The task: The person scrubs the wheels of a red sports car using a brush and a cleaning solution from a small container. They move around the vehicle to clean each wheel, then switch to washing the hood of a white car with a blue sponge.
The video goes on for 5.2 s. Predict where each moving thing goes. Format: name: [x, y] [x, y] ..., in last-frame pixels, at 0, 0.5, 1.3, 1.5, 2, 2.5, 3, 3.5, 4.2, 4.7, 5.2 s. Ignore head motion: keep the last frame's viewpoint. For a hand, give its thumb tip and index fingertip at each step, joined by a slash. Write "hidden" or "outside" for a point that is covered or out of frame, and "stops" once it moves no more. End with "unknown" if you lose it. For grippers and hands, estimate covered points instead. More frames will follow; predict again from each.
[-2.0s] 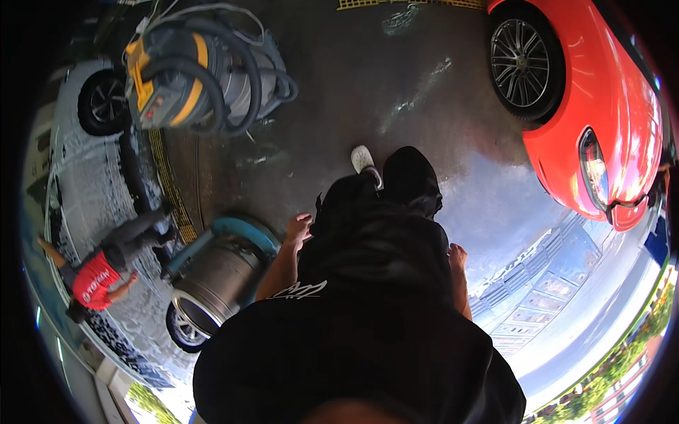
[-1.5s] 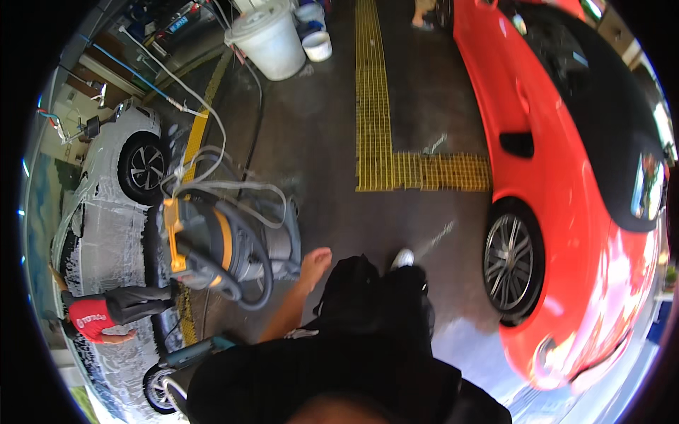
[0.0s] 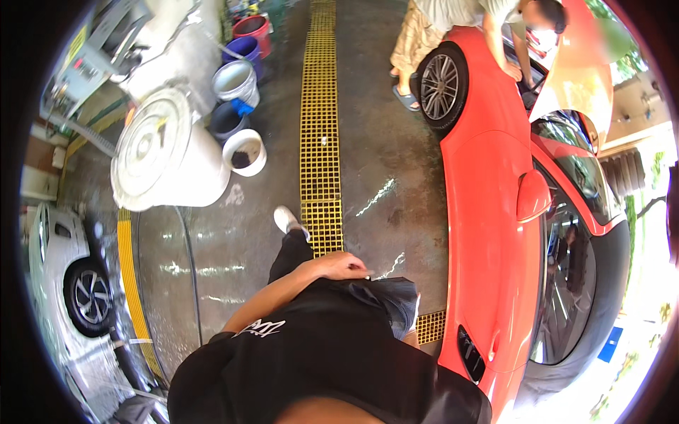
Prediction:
blue shaggy wash sponge: [242, 107] [242, 107] [242, 107] [242, 107] [242, 107] [242, 107] [244, 112] [238, 112] [241, 112] [243, 110] [230, 98]
left hand: [370, 275]/[363, 275] [356, 183]/[346, 198] [364, 60]/[359, 61] [341, 62]/[335, 68] [254, 122]/[244, 115] [246, 115]/[240, 114] [244, 111]/[240, 117] [232, 110]/[232, 116] [238, 111]/[233, 114] [251, 120]/[248, 116] [224, 109]/[225, 112]
right hand: [414, 291]/[400, 282] [401, 202]/[387, 194] [393, 55]/[387, 64] [387, 38]/[385, 48] [356, 19]/[362, 22] [347, 45]/[352, 47] [359, 114]/[361, 125] [372, 118]/[372, 130] [410, 151]/[417, 160] [394, 136]/[401, 146] [383, 114]/[388, 121]

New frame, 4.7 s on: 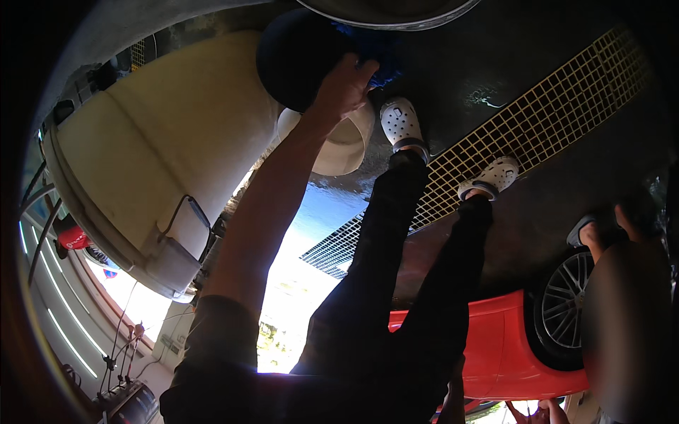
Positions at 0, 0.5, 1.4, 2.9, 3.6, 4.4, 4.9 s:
blue shaggy wash sponge: [366, 55] [276, 192] [259, 396] [105, 285] [66, 203] [51, 174] [51, 169]
left hand: [374, 88]/[373, 66] [261, 181]/[269, 161] [251, 393]/[250, 388] [107, 272]/[109, 263] [69, 194]/[69, 189] [62, 181]/[62, 184] [68, 200]/[68, 200]
right hand: [454, 350]/[450, 349] [481, 339]/[477, 337] [272, 392]/[272, 366] [105, 275]/[107, 270] [65, 188]/[66, 180] [55, 170]/[52, 170] [50, 165]/[48, 164]

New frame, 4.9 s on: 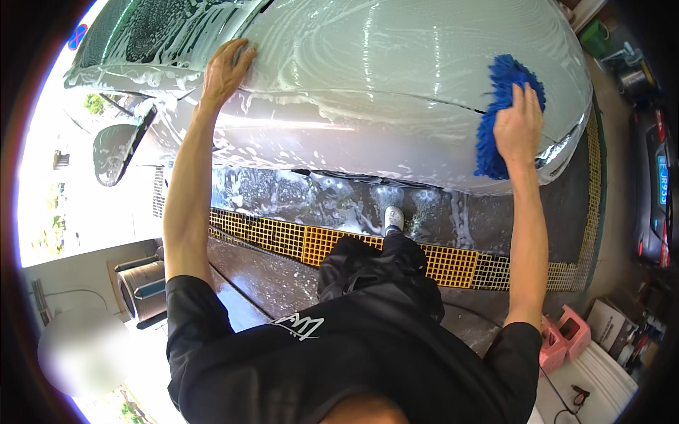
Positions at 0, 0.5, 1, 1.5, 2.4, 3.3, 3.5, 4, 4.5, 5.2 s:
blue shaggy wash sponge: [507, 114] [339, 102] [447, 183] [293, 161] [374, 111] [471, 84] [571, 106] [515, 156] [573, 105] [556, 138]
left hand: [257, 50]/[249, 38] [264, 44]/[262, 31] [259, 45]/[252, 28] [251, 35]/[247, 23] [243, 43]/[237, 36] [245, 78]/[229, 63] [334, 74]/[317, 47] [516, 92]/[508, 55] [526, 94]/[514, 56] [558, 65]/[544, 33]
right hand: [513, 106]/[522, 87] [318, 94]/[336, 85] [467, 184]/[474, 186] [281, 145]/[314, 142] [340, 106]/[360, 87] [455, 77]/[455, 56] [572, 92]/[577, 95] [507, 162]/[514, 145] [580, 95]/[581, 97] [559, 129]/[561, 127]

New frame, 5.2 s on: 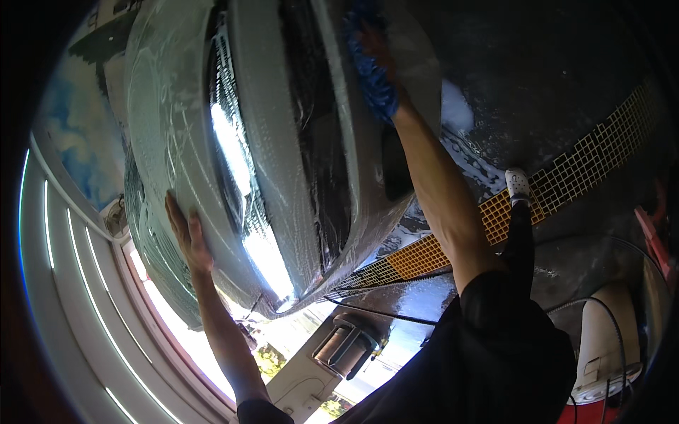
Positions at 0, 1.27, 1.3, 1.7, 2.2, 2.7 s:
blue shaggy wash sponge: [370, 61] [418, 79] [432, 107] [434, 138] [406, 200] [333, 240]
left hand: [188, 214]/[169, 192] [182, 280]/[154, 259] [179, 282]/[151, 263] [218, 245]/[192, 216] [193, 246]/[171, 210] [182, 210]/[165, 178]
right hand: [348, 56]/[355, 33] [408, 74]/[413, 66] [412, 80]/[418, 73] [430, 131]/[435, 125] [415, 182]/[407, 177] [303, 262]/[320, 238]

